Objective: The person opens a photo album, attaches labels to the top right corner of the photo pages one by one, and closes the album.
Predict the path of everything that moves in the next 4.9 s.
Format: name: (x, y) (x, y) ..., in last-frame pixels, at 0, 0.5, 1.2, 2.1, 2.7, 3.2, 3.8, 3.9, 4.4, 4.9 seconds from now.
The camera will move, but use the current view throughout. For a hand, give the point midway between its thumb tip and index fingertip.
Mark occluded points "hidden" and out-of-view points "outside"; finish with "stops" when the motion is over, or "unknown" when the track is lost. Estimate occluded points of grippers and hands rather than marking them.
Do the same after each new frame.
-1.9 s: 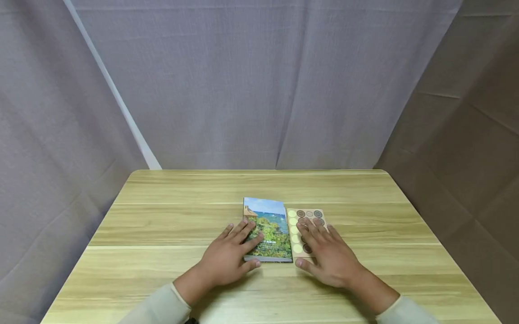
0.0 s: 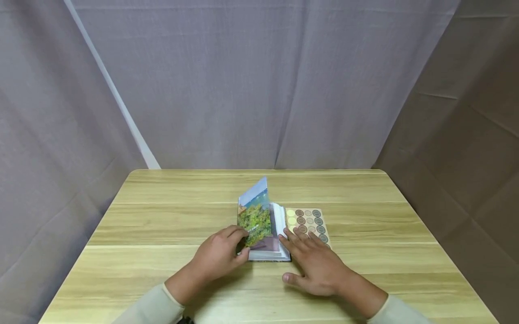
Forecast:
photo album with landscape cover: (261, 228) (260, 230) (257, 230) (246, 229) (243, 230) (242, 230) stops
left hand: (256, 241) (250, 232) (241, 230) (213, 224) (205, 240) (209, 246) (226, 241) (233, 241) (253, 249) (265, 260)
right hand: (290, 253) (289, 255) (285, 259) (282, 261) (282, 261) unknown

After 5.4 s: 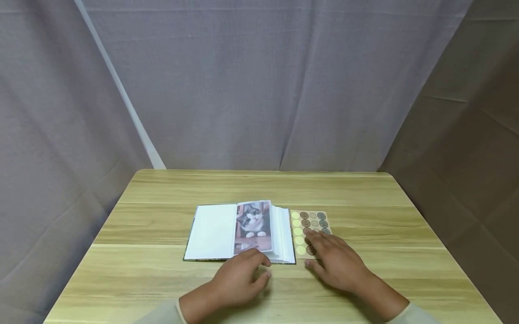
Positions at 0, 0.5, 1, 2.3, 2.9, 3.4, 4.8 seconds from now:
left hand: (278, 269) (285, 271) (294, 274) (307, 257) (308, 249) (312, 249) (315, 247)
right hand: (314, 244) (323, 242) (325, 241) (328, 240) (329, 239) (329, 240) (324, 249)

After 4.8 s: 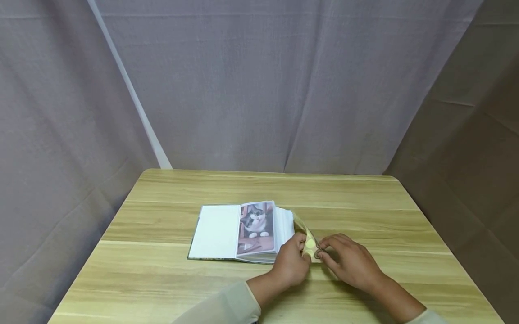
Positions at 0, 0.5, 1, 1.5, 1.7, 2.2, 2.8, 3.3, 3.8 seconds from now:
right hand: (326, 251) (328, 253) (329, 253) (331, 252) (331, 252) (333, 254) (337, 256) stops

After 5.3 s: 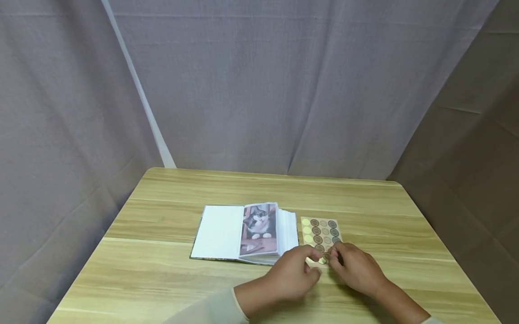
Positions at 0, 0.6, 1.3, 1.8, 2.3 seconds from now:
round brown sticker: (327, 256) (325, 255) (323, 253) (321, 249) (316, 242)
left hand: (328, 262) (299, 239) (271, 246) (270, 257) (271, 263)
right hand: (340, 256) (339, 255) (337, 253) (334, 249) (330, 245)

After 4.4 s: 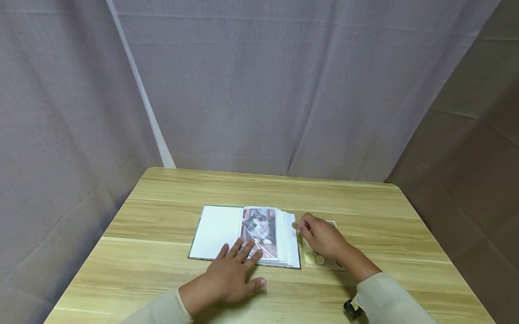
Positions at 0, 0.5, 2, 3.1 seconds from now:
round brown sticker: (295, 225) (293, 222) (284, 214) (276, 211)
right hand: (309, 226) (306, 224) (297, 215) (289, 211)

